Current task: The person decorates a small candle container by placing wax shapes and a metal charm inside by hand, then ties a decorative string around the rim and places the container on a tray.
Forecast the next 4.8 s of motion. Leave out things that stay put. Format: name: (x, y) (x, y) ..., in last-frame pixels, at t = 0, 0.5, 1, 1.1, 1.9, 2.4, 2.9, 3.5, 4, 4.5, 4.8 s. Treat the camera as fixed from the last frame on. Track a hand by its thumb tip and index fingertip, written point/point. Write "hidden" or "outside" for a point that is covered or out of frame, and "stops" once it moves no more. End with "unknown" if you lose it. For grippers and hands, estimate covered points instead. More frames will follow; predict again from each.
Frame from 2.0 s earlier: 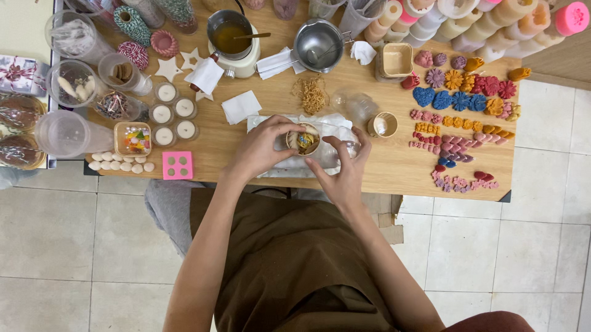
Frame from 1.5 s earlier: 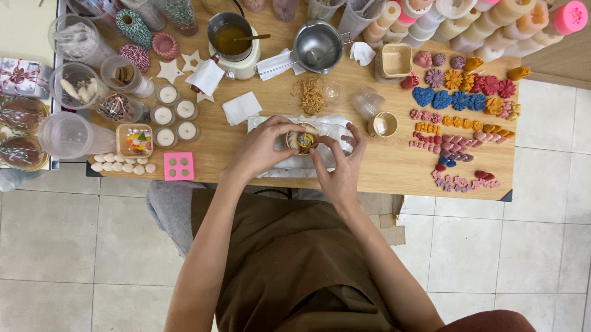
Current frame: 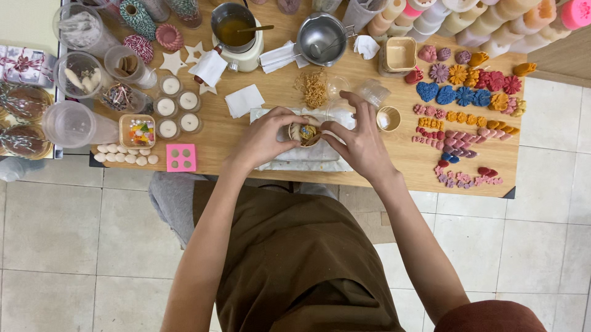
clear plastic dome lid: (338, 120) (320, 133) (308, 130) (309, 129) (307, 126) (307, 127) (306, 127) (306, 127) (308, 126) (308, 124) (303, 129)
left hand: (298, 147)/(305, 123) (299, 147)/(305, 123) (301, 142)/(284, 119) (298, 143)/(286, 130) (296, 145)/(289, 130) (298, 146)/(288, 129) (299, 148)/(289, 125) (299, 153)/(292, 118) (306, 155)/(287, 113) (316, 142)/(285, 102) (311, 152)/(281, 101)
right hand: (323, 137)/(324, 127) (311, 144)/(329, 113) (299, 144)/(311, 108) (300, 143)/(310, 108) (298, 144)/(307, 108) (299, 146)/(300, 111) (299, 146)/(299, 109) (298, 147)/(300, 110) (307, 151)/(320, 102) (330, 145)/(335, 106) (327, 142)/(334, 112)

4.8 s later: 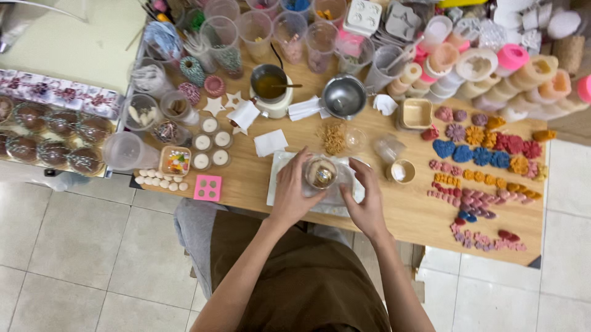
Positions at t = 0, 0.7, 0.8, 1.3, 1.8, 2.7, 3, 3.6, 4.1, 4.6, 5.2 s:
green and white twine piece: hidden hidden hidden hidden hidden (155, 229) (268, 201) (341, 185) (347, 195) (339, 195) (345, 211)
left hand: (327, 194)/(304, 147) (237, 85)/(218, 42) (240, 75)/(219, 33) (258, 54)/(238, 58) (223, 20)/outside outside (131, 211)/(135, 202) (338, 198)/(350, 190) (311, 192)/(337, 198) (287, 184)/(298, 186) (313, 221)/(324, 215)
right hand: (343, 186)/(351, 161) (354, 186)/(350, 186) (356, 185)/(351, 186) (370, 178)/(366, 180) (365, 168)/(361, 167) (254, 163)/(250, 161) (417, 196)/(415, 204) (379, 169)/(359, 172) (420, 174)/(403, 172) (429, 179)/(415, 182) (439, 176)/(427, 179)

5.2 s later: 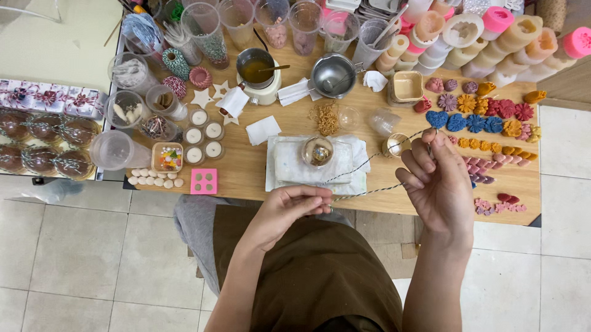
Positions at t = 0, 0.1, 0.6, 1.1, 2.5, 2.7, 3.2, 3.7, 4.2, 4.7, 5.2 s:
small round candle container: (318, 151) (318, 151) (318, 151) (318, 151) (318, 151) (318, 151) (319, 153) (319, 151) (320, 152) (324, 157) (334, 185)
clear plastic dome lid: (319, 150) (319, 150) (319, 150) (319, 150) (319, 150) (319, 150) (320, 152) (320, 150) (321, 151) (325, 156) (335, 185)
green and white twine piece: (349, 184) (347, 180) (349, 172) (358, 193) (312, 221) (315, 181) (320, 190) (321, 188) (319, 190) (323, 189) (344, 178)
left hand: (318, 198)/(328, 192) (312, 191)/(326, 184) (312, 182)/(327, 173) (271, 215)/(283, 191) (313, 177)/(319, 161) (301, 154)/(301, 141) (312, 142)/(294, 125) (321, 153)/(318, 130) (320, 153)/(318, 134) (321, 155)/(317, 144) (333, 184)/(339, 176)
right hand: (439, 138)/(427, 142) (436, 136)/(424, 140) (444, 128)/(432, 132) (463, 140)/(457, 154) (324, 173)/(324, 169) (338, 161)/(335, 152) (337, 149)/(338, 145) (331, 159)/(333, 133) (320, 175)/(324, 135) (324, 181)/(322, 137) (356, 174)/(356, 172)

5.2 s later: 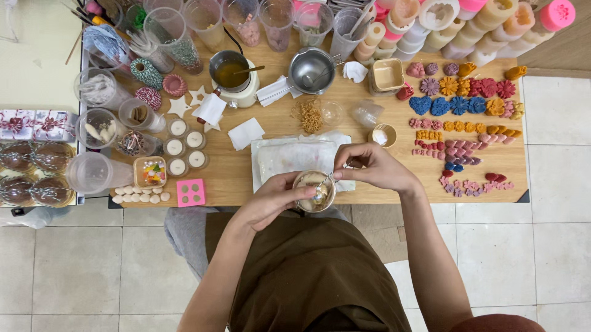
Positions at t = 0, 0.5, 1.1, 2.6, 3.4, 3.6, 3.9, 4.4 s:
small round candle container: (314, 191) (317, 186) (280, 159) (281, 165) (287, 179) (287, 181) (295, 180) (305, 173)
clear plastic dome lid: (315, 191) (318, 186) (281, 159) (281, 165) (287, 179) (288, 180) (295, 179) (305, 172)
green and white twine piece: (325, 181) (319, 180) (292, 182) (280, 187) (284, 183) (285, 184) (295, 178) (308, 179)
left hand: (313, 190)/(321, 179) (318, 194)/(306, 165) (283, 165)/(275, 147) (281, 168)/(282, 154) (282, 181)/(284, 172) (285, 179)/(289, 172) (296, 186)/(287, 171) (292, 159)/(295, 151)
right hand: (336, 176)/(336, 174) (315, 168)/(309, 164) (308, 187)/(304, 183) (292, 190)/(283, 183) (304, 168)/(297, 175) (306, 167)/(300, 178) (312, 159)/(308, 173) (313, 163)/(317, 164)

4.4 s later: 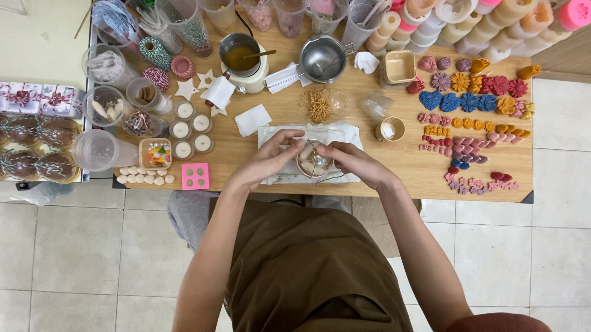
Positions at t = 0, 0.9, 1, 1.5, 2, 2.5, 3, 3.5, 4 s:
green and white twine piece: (316, 166) (306, 159) (306, 159) (304, 152) (309, 154) stops
left hand: (301, 145)/(304, 137) (286, 151)/(282, 138) (287, 151)/(285, 139) (288, 161)/(300, 142) (305, 165)/(304, 145) (309, 165)/(295, 136) (307, 167)/(293, 136) (309, 166)/(302, 140) (309, 164)/(309, 139)
right hand: (323, 150)/(326, 151) (307, 151)/(322, 158) (307, 150)/(323, 155) (311, 171)/(313, 133) (308, 171)/(318, 134) (306, 174)/(304, 132) (310, 170)/(308, 139) (313, 172)/(314, 144) (317, 170)/(318, 146)

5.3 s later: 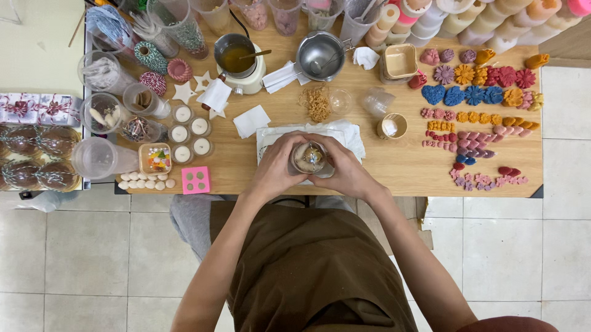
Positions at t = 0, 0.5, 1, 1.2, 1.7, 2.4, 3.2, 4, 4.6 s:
left hand: (309, 177)/(304, 138) (290, 177)/(285, 135) (273, 151)/(270, 148) (275, 153)/(273, 150) (323, 186)/(299, 129) (320, 173)/(303, 139) (315, 175)/(300, 134) (298, 169)/(281, 143) (252, 149)/(243, 158)
right hand: (312, 181)/(308, 135) (323, 178)/(317, 135) (337, 167)/(335, 140) (332, 168)/(330, 147) (334, 155)/(333, 148) (336, 161)/(339, 158) (314, 171)/(309, 135) (327, 175)/(323, 136) (360, 148)/(359, 141)

